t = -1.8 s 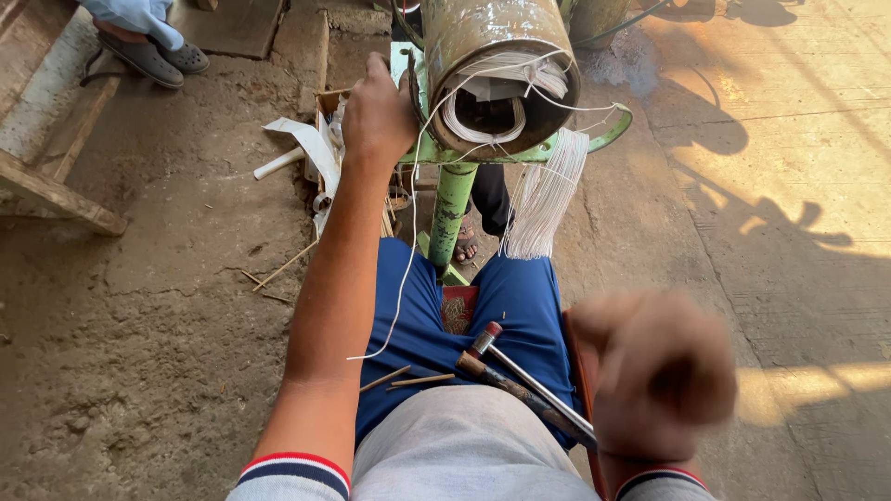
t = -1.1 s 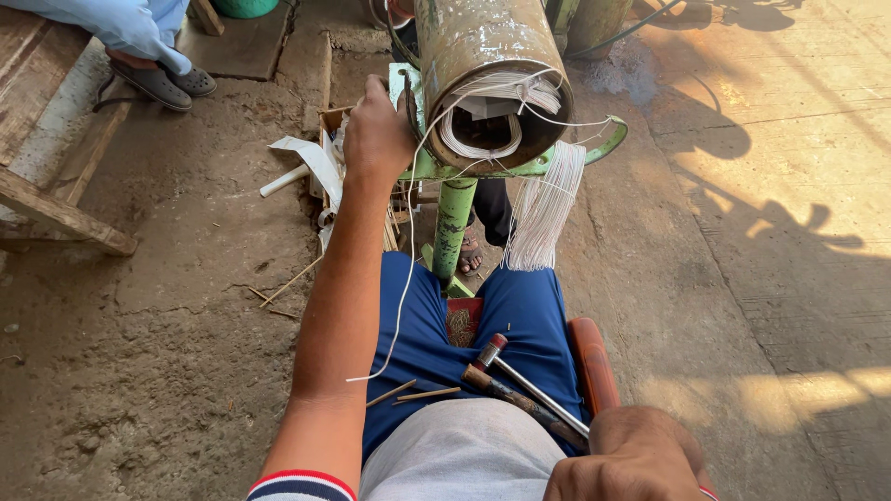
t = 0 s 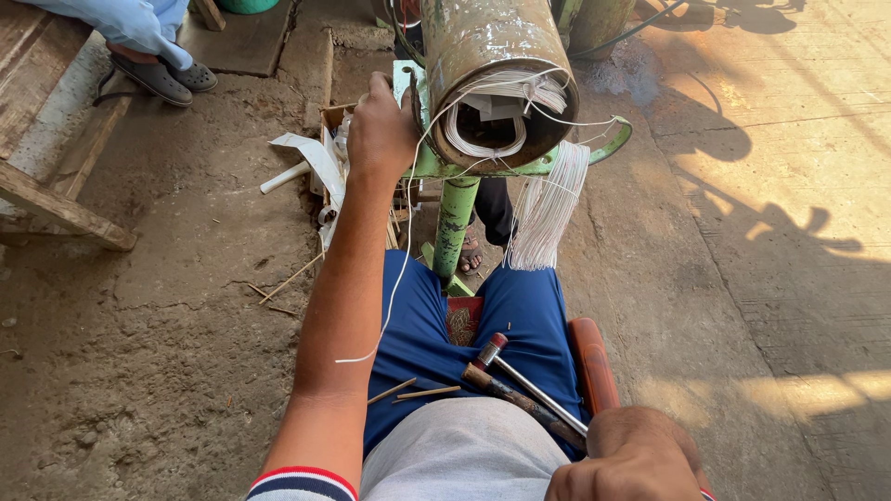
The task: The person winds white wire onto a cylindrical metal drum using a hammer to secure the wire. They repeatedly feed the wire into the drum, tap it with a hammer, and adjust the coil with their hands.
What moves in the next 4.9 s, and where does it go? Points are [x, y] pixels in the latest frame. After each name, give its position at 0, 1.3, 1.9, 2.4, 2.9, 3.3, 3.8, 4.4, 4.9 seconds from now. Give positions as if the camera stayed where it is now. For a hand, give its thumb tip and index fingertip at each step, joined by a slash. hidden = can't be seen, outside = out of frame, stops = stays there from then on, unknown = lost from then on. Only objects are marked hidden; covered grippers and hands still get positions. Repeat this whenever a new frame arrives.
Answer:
coil of white wire: [555, 206] [559, 223] [620, 206] [503, 318] [489, 328] [462, 328] [456, 334] [485, 362] [478, 339]
left hand: [407, 90]/[388, 85] [403, 93]/[382, 85] [367, 213]/[359, 203] [412, 340]/[454, 317] [412, 342]/[481, 319] [339, 310]/[409, 315] [374, 347]/[408, 377] [436, 339]/[463, 362] [442, 360]/[483, 365]
right hand: outside/[633, 498] [578, 165]/[581, 153] [656, 164]/[646, 163] [585, 350]/[563, 343] [469, 411]/[476, 384] [497, 403]/[509, 390] [522, 399]/[515, 391] [502, 320]/[510, 292] [505, 313]/[504, 284]

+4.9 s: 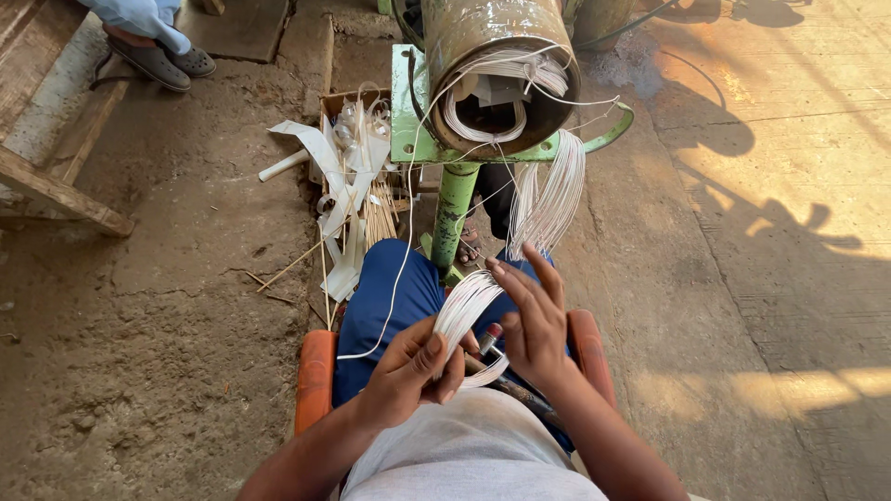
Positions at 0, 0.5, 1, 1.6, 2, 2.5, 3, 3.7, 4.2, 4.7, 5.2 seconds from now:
coil of white wire: [473, 323] [478, 326] [480, 325] [485, 308] [492, 291] [488, 256] [502, 238] [497, 209] [508, 201] [504, 189] [496, 188]
left hand: [437, 340]/[478, 346] [439, 334]/[459, 315] [448, 328]/[486, 253] [452, 307]/[465, 247] [432, 238]/[477, 198] [457, 198]/[501, 187] [484, 179]/[517, 149] [479, 149]/[502, 164] [462, 192]/[476, 157] [471, 174]/[483, 145] [462, 154]/[467, 130]
right hand: [499, 295]/[498, 266] [516, 292]/[522, 280] [531, 308]/[536, 260] [510, 348]/[535, 292] [506, 356]/[537, 268] [513, 268]/[523, 226] [533, 231]/[535, 178] [550, 197]/[534, 133] [545, 180]/[548, 120] [524, 155]/[534, 95] [529, 140]/[535, 101]

